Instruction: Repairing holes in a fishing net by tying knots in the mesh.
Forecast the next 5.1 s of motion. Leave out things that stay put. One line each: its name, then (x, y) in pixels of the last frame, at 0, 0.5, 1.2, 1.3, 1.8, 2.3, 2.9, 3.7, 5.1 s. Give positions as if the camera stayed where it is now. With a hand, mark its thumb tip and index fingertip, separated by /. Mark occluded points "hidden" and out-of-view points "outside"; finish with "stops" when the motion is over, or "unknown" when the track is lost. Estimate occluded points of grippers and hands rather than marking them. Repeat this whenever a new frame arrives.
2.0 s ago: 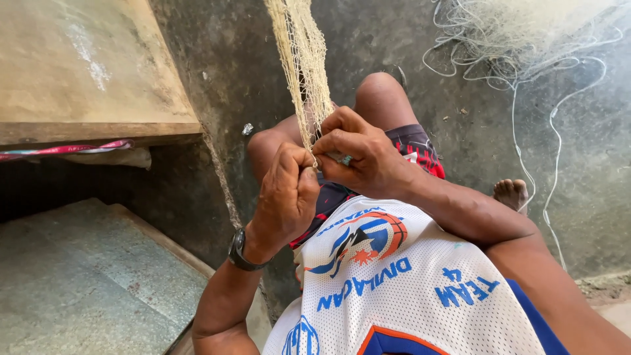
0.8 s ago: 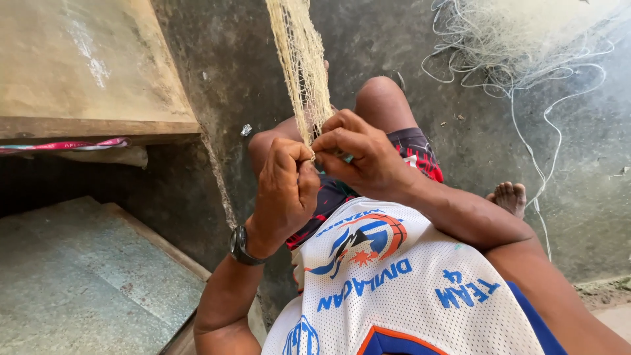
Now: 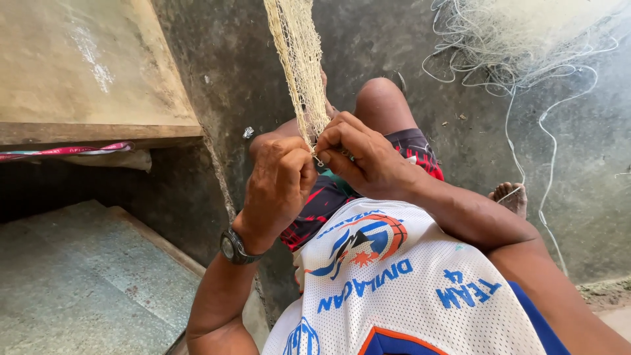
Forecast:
left hand: (307, 157)/(310, 158) (307, 150)/(306, 143) (311, 156)/(306, 151) (308, 157)/(302, 154) (319, 167)/(317, 166) (310, 169)/(311, 160) (311, 166)/(312, 155) (305, 160)/(310, 167) (308, 159)/(311, 162)
right hand: (322, 155)/(321, 151) (319, 153)/(319, 151) (314, 154)/(312, 153) (322, 156)/(320, 159) (331, 174)/(336, 183) (329, 166)/(334, 175) (329, 155)/(331, 165) (322, 154)/(323, 162) (317, 159)/(313, 156)

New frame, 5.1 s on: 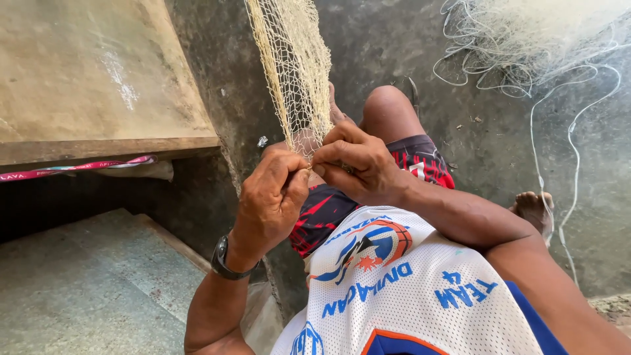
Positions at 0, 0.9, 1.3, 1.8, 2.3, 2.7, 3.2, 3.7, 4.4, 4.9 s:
right hand: (315, 165)/(311, 162) (315, 167)/(312, 165) (313, 167)/(311, 163) (315, 166)/(310, 163) (318, 162)/(313, 163) (317, 167)/(316, 159) (306, 171)/(299, 154) (316, 159)/(316, 165) stops

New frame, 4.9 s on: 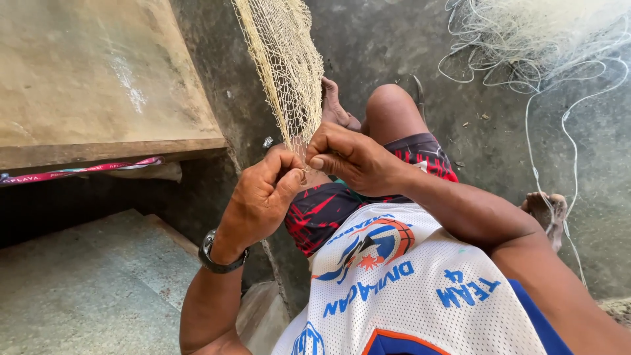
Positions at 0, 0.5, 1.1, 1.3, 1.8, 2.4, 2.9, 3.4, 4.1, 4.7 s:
right hand: (311, 159)/(311, 165) (314, 158)/(312, 161) (311, 159)/(312, 160) (309, 179)/(307, 156) (317, 161)/(317, 165) (317, 162)/(317, 167) (316, 168)/(312, 166) (315, 169)/(309, 164) (315, 163)/(312, 161) (309, 169)/(308, 164)

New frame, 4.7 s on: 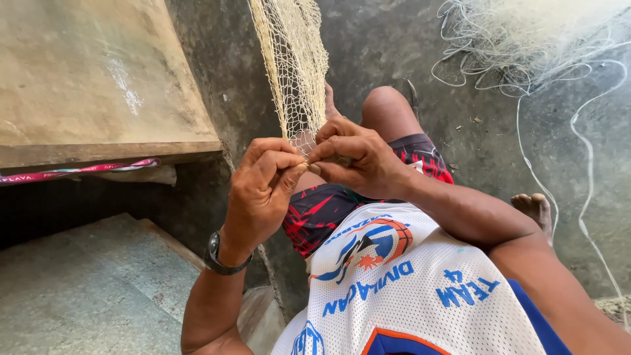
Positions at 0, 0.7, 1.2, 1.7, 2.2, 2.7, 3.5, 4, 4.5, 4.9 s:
left hand: (301, 164)/(301, 164) (308, 162)/(305, 163) (289, 168)/(280, 160) (281, 173)/(280, 161) (305, 164)/(306, 160) (301, 165)/(301, 167) (301, 168)/(303, 169) (301, 173)/(306, 175) (300, 174)/(305, 170) (298, 168)/(299, 168)

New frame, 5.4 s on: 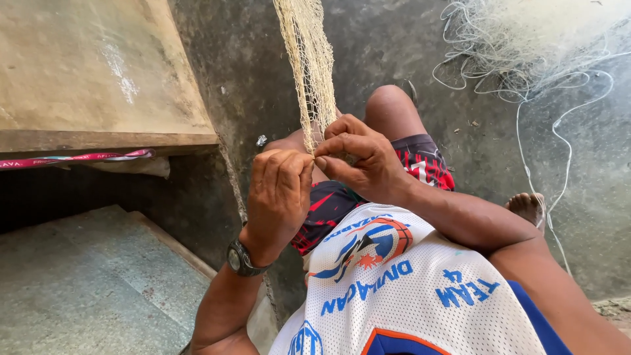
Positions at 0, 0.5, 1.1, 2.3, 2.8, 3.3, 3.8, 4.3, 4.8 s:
beige fishing net: (313, 75) (310, 76) (309, 77) (309, 79) (312, 77) (312, 79) (319, 87) (312, 85) (308, 76)
right hand: (315, 159)/(313, 154) (318, 162)/(316, 158) (315, 158)/(312, 156) (321, 151)/(319, 150) (317, 152)/(314, 148) (317, 153)/(316, 153) (324, 150)/(319, 152) (323, 152)/(327, 150) (325, 151)/(327, 148)

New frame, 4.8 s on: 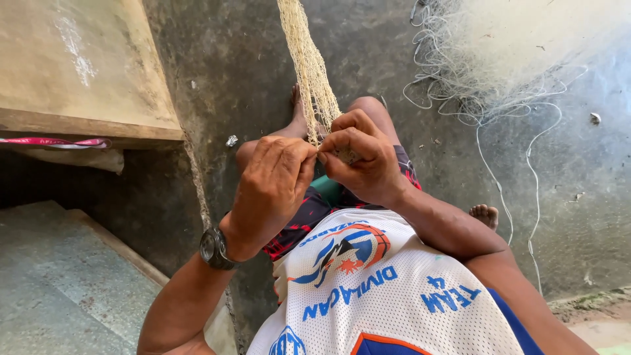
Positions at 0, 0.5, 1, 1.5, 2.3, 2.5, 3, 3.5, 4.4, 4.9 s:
beige fishing net: (311, 73) (307, 73) (303, 76) (298, 82) (282, 79) (281, 75) (274, 74) (270, 73) (287, 74) (289, 72)
left hand: (316, 151)/(316, 151) (318, 155)/(320, 154) (313, 153)/(318, 156) (304, 155)/(311, 162) (306, 151)/(303, 160) (319, 153)/(320, 151) (313, 163)/(311, 163) (315, 168)/(308, 171) (315, 169)/(321, 154) (307, 166)/(305, 173)
right hand: (319, 151)/(321, 148) (323, 151)/(324, 150) (322, 152)/(325, 149) (323, 155)/(323, 150) (323, 150)/(323, 150) (320, 156)/(323, 156) (316, 161)/(321, 159) (309, 168)/(321, 172) (328, 162)/(332, 162) (325, 168)/(327, 163)

